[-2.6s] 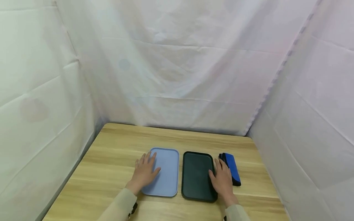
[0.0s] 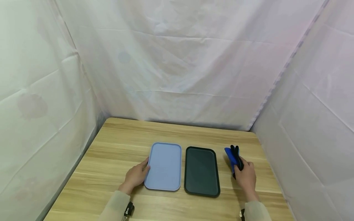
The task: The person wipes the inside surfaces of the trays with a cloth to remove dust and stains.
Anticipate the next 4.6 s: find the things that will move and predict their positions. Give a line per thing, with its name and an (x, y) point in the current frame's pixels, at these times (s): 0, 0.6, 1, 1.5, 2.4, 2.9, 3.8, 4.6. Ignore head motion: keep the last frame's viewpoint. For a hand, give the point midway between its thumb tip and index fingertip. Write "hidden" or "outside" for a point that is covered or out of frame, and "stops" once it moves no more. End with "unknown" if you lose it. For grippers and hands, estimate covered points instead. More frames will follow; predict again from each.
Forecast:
folded blue and black cloth: (235, 161) (226, 159) (217, 160) (205, 158) (190, 157) (183, 155) (174, 154) (174, 155)
right hand: (239, 162) (230, 159) (220, 159) (207, 157) (192, 155) (184, 154) (174, 155) (171, 156)

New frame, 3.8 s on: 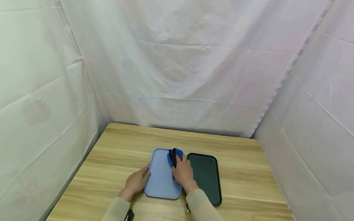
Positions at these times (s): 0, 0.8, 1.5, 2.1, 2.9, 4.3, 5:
folded blue and black cloth: (175, 160) (174, 161) (174, 161) (172, 160) (168, 160) (162, 159) (160, 160)
right hand: (174, 161) (171, 162) (170, 162) (169, 161) (165, 159) (159, 159) (159, 159)

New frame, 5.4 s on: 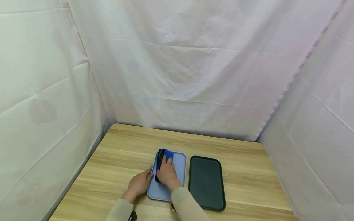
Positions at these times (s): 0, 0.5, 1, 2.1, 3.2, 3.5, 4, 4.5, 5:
folded blue and black cloth: (163, 162) (163, 164) (162, 167) (161, 172) (160, 175) (160, 175) (162, 175) (166, 176) (169, 176)
right hand: (161, 163) (160, 165) (159, 167) (156, 175) (156, 178) (157, 179) (160, 179) (163, 179) (166, 179)

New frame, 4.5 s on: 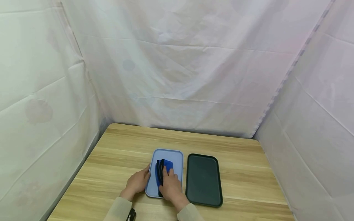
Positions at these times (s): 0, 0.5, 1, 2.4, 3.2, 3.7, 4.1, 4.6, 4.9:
folded blue and black cloth: (164, 174) (167, 174) (170, 175) (173, 174) (174, 170) (174, 168) (174, 165) stops
right hand: (161, 177) (164, 177) (167, 178) (171, 177) (172, 172) (172, 169) (172, 167) stops

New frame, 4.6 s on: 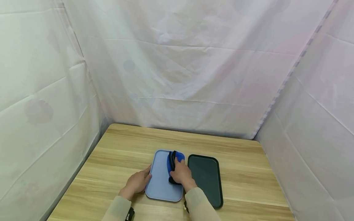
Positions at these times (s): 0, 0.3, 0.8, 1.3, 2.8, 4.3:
folded blue and black cloth: (175, 164) (174, 164) (173, 164) (170, 164) (164, 162) (161, 165)
right hand: (173, 166) (172, 165) (170, 166) (167, 165) (160, 161) (159, 166)

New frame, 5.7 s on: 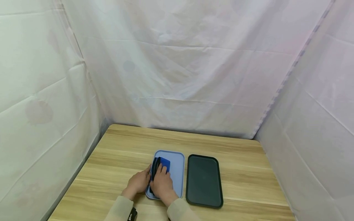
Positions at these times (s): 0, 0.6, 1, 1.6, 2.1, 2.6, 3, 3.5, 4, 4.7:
folded blue and black cloth: (159, 171) (159, 171) (159, 172) (160, 172) (161, 172) (163, 173) (165, 173) (167, 174) (170, 174) (172, 174)
right hand: (155, 173) (154, 175) (154, 175) (156, 175) (158, 175) (160, 176) (161, 176) (164, 177) (167, 177) (169, 177)

